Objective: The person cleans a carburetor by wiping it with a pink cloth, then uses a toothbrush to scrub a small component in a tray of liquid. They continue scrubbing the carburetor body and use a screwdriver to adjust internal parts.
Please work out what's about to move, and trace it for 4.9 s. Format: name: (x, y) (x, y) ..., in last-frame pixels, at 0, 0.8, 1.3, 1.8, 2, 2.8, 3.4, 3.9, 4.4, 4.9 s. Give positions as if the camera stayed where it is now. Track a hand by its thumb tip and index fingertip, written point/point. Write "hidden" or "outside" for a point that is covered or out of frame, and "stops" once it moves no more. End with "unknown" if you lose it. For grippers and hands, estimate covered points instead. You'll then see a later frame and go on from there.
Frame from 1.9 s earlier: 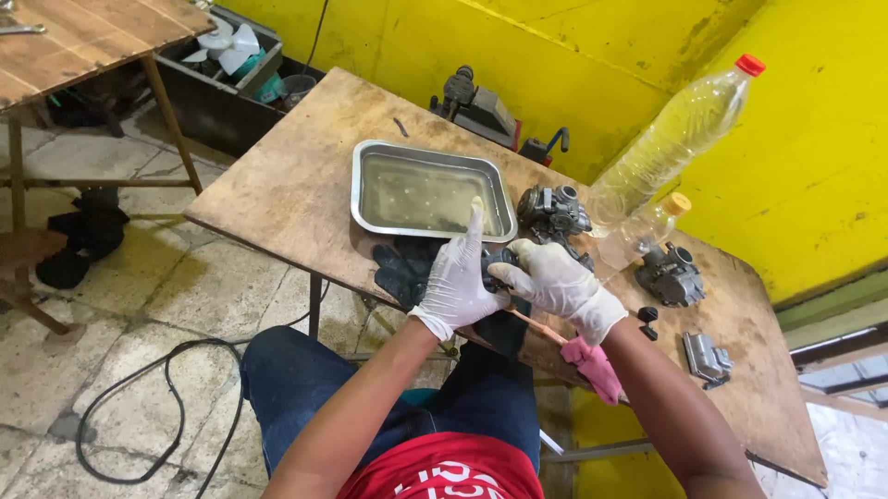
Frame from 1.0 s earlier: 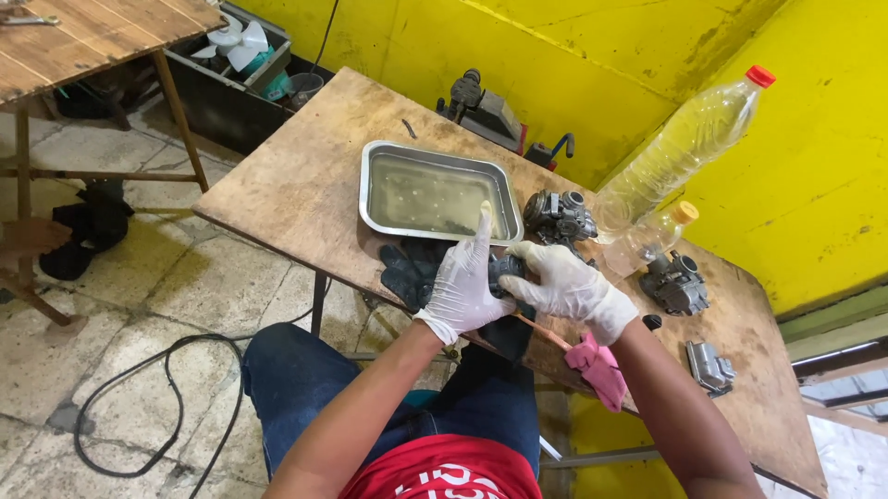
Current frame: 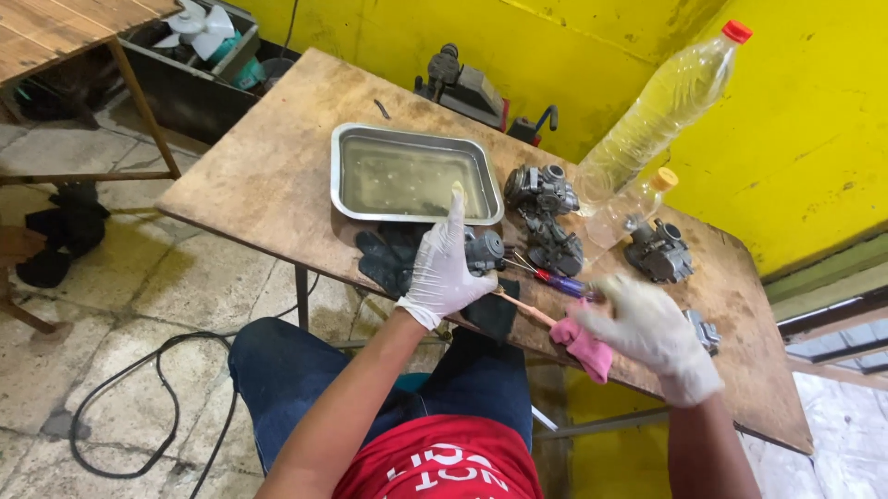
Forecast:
grey metal carburetor body: (480, 251) (467, 248) (471, 251) (476, 254) (477, 256) (475, 255) (478, 248) (555, 264) (522, 270) (512, 296)
pink cloth: (584, 347) (489, 252) (484, 248) (480, 245) (480, 226) hidden hidden (551, 299) stops
left hand: (492, 274)/(459, 182) (485, 267)/(449, 181) (494, 269)/(440, 189) (489, 279)/(446, 196) (490, 280)/(447, 192) (489, 283)/(451, 186) (434, 276)/(409, 179) (419, 266)/(414, 180) stops
right hand: (568, 311)/(584, 292) (476, 286)/(486, 226) (459, 230)/(479, 225) (464, 238)/(462, 219) (481, 203)/(472, 201) (471, 261)/(479, 224) (488, 257)/(502, 233) (593, 240)/(575, 228) (546, 288)/(560, 249) (519, 327)/(542, 316)

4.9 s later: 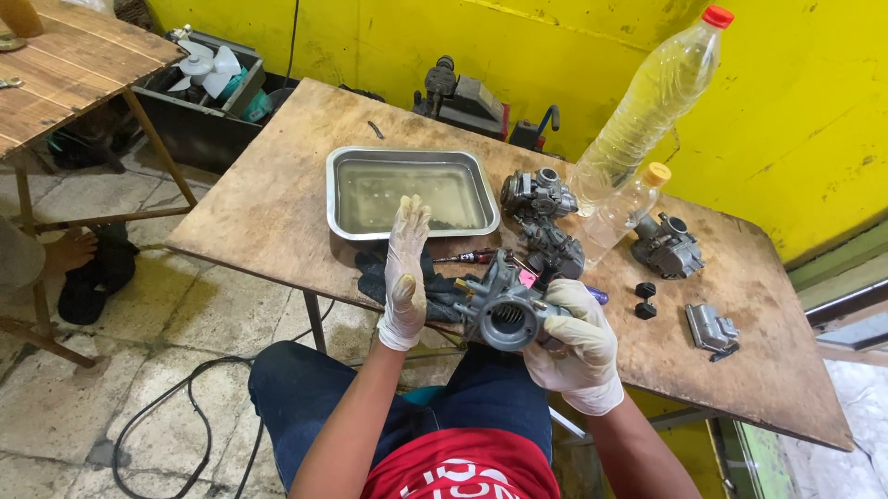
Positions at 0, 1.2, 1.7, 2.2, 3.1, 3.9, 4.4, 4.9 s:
grey metal carburetor body: (506, 308) (515, 268) (521, 303) (490, 280) (434, 249) (431, 248) (417, 248) (403, 247)
pink cloth: (527, 279) (527, 279) (527, 279) (527, 279) (524, 290) (629, 288) (646, 294) (646, 294)
left hand: (407, 288)/(402, 201) (410, 282)/(400, 201) (409, 286)/(410, 204) (458, 319)/(438, 208) (465, 262)/(416, 207) (458, 258)/(405, 208) (447, 256)/(386, 211) (433, 263)/(366, 219)
right hand: (514, 338)/(537, 325) (559, 275)/(528, 300) (549, 282)/(532, 295) (524, 271)/(513, 285) (522, 304)/(533, 290) (629, 294)/(636, 295) (546, 296)/(551, 277) (493, 233)/(493, 222)

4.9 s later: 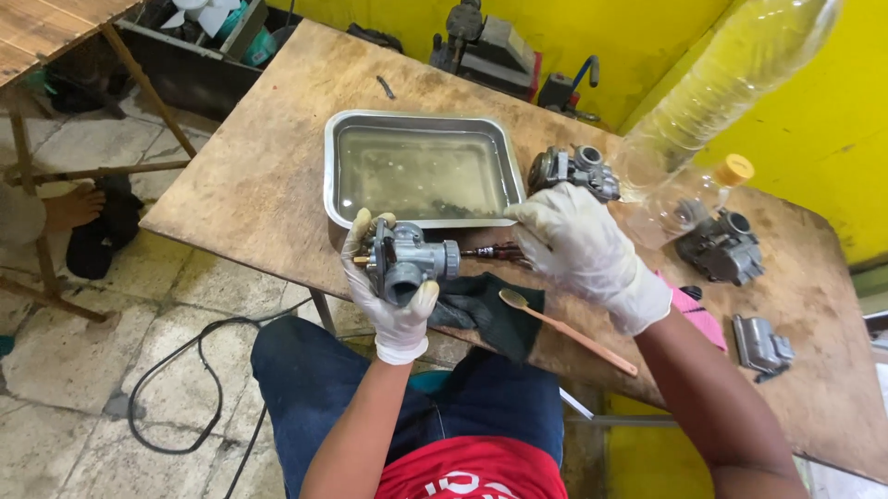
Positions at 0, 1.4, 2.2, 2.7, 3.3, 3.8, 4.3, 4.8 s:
grey metal carburetor body: (405, 259) (430, 259) (436, 247) (439, 261) (444, 262) stops
small brass carburetor jet: hidden hidden (479, 191) (481, 209) (484, 216) (469, 206) (461, 195) (452, 183)
left hand: (441, 281)/(362, 218) (470, 288)/(406, 203) (480, 271)/(413, 192) (480, 273)/(435, 214) (465, 260)/(433, 203) (453, 218)/(448, 194) (465, 205)/(461, 194) (453, 187)/(454, 182)
right hand: (516, 234)/(517, 221) (475, 217)/(479, 211) (483, 197)/(477, 192) (483, 209)/(481, 205) (481, 221)/(477, 212) (465, 214)/(465, 199) (459, 197)/(463, 174) (527, 295)/(533, 287)

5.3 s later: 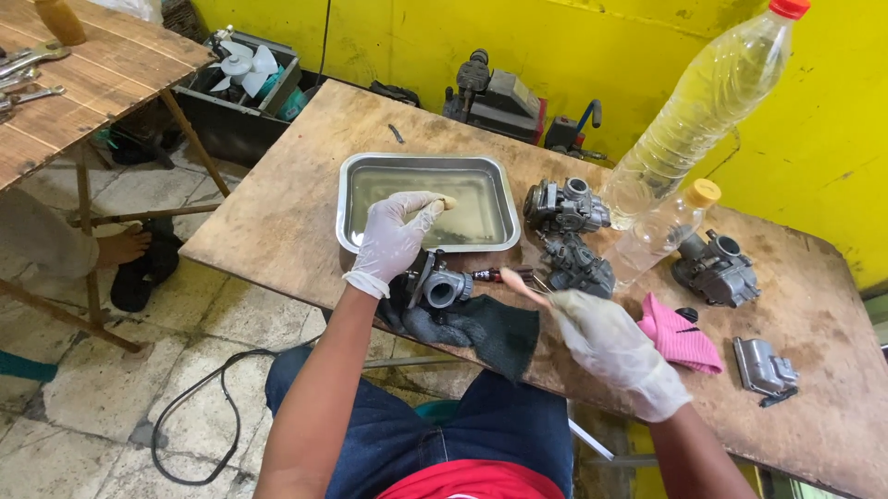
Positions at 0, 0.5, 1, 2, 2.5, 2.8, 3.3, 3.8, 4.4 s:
peach toothbrush: (538, 298) (473, 222) (487, 215) (467, 219) (466, 199) (446, 205) (451, 200) (465, 187) (451, 192)
small brass carburetor jet: (448, 202) (442, 203) (448, 206) (432, 200) (444, 204) (441, 210) (450, 213) (415, 181) (407, 182)
left hand: (446, 205)/(451, 205) (441, 208)/(440, 201) (447, 210)/(448, 203) (435, 202)/(438, 196) (445, 203)/(449, 199) (446, 212)/(449, 205) (454, 209)/(458, 211) (419, 176)/(422, 177) (408, 182)/(411, 180)
right hand: (554, 311)/(542, 305) (481, 241)/(471, 224) (489, 234)/(477, 210) (479, 236)/(470, 231) (460, 221)/(459, 204) (448, 217)/(440, 207) (451, 214)/(449, 216) (461, 208)/(463, 206) (456, 213)/(456, 208)

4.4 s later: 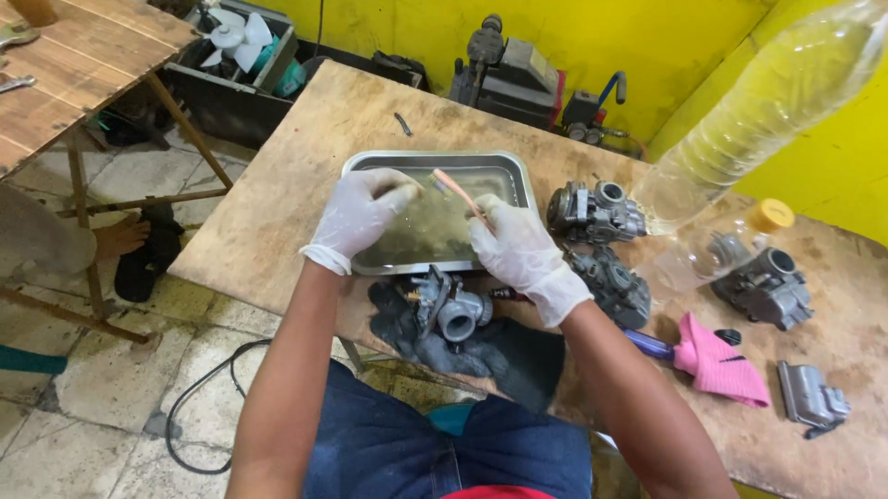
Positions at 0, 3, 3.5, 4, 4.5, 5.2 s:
peach toothbrush: (469, 202) hidden (531, 385) (528, 377) (528, 369) (537, 217)
small brass carburetor jet: (419, 191) hidden hidden hidden hidden (479, 202)
left hand: (420, 192)/(423, 188) (399, 204)/(404, 201) (404, 245)/(400, 246) (396, 245)/(399, 243) (432, 230)/(434, 237) (475, 216)/(491, 186)

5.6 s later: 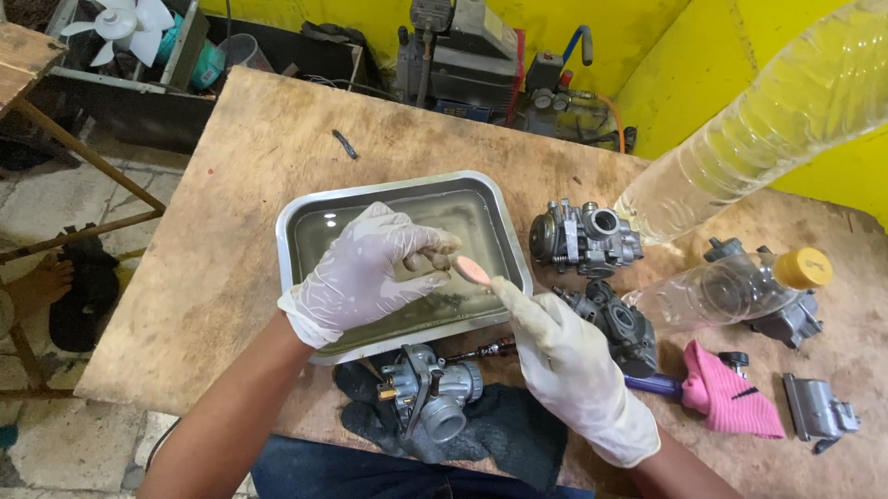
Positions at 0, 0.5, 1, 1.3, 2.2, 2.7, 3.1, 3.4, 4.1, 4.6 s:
peach toothbrush: (487, 281) (482, 286) (491, 288) (491, 287) (483, 302) (486, 298) (484, 299) (482, 297) (487, 311) (483, 319)
small brass carburetor jet: (447, 269) (443, 271) (444, 277) (455, 286) (449, 290) (453, 285) (453, 287) (453, 287) (452, 295) (451, 301)
left hand: (443, 283)/(453, 243) (449, 284)/(448, 251) (446, 291)/(455, 253) (443, 292)/(443, 281) (445, 296)/(443, 283) (446, 293)/(447, 273) (449, 298)/(448, 274) (454, 297)/(445, 277) (459, 311)/(467, 271) (462, 315)/(463, 287)
right hand: (525, 328)/(499, 281) (523, 329)/(497, 292) (531, 328)/(505, 286) (526, 326)/(508, 290) (512, 332)/(499, 308) (507, 334)/(499, 303) (507, 334)/(499, 304) (505, 334)/(496, 302) (502, 342)/(488, 297) (504, 346)/(474, 307)

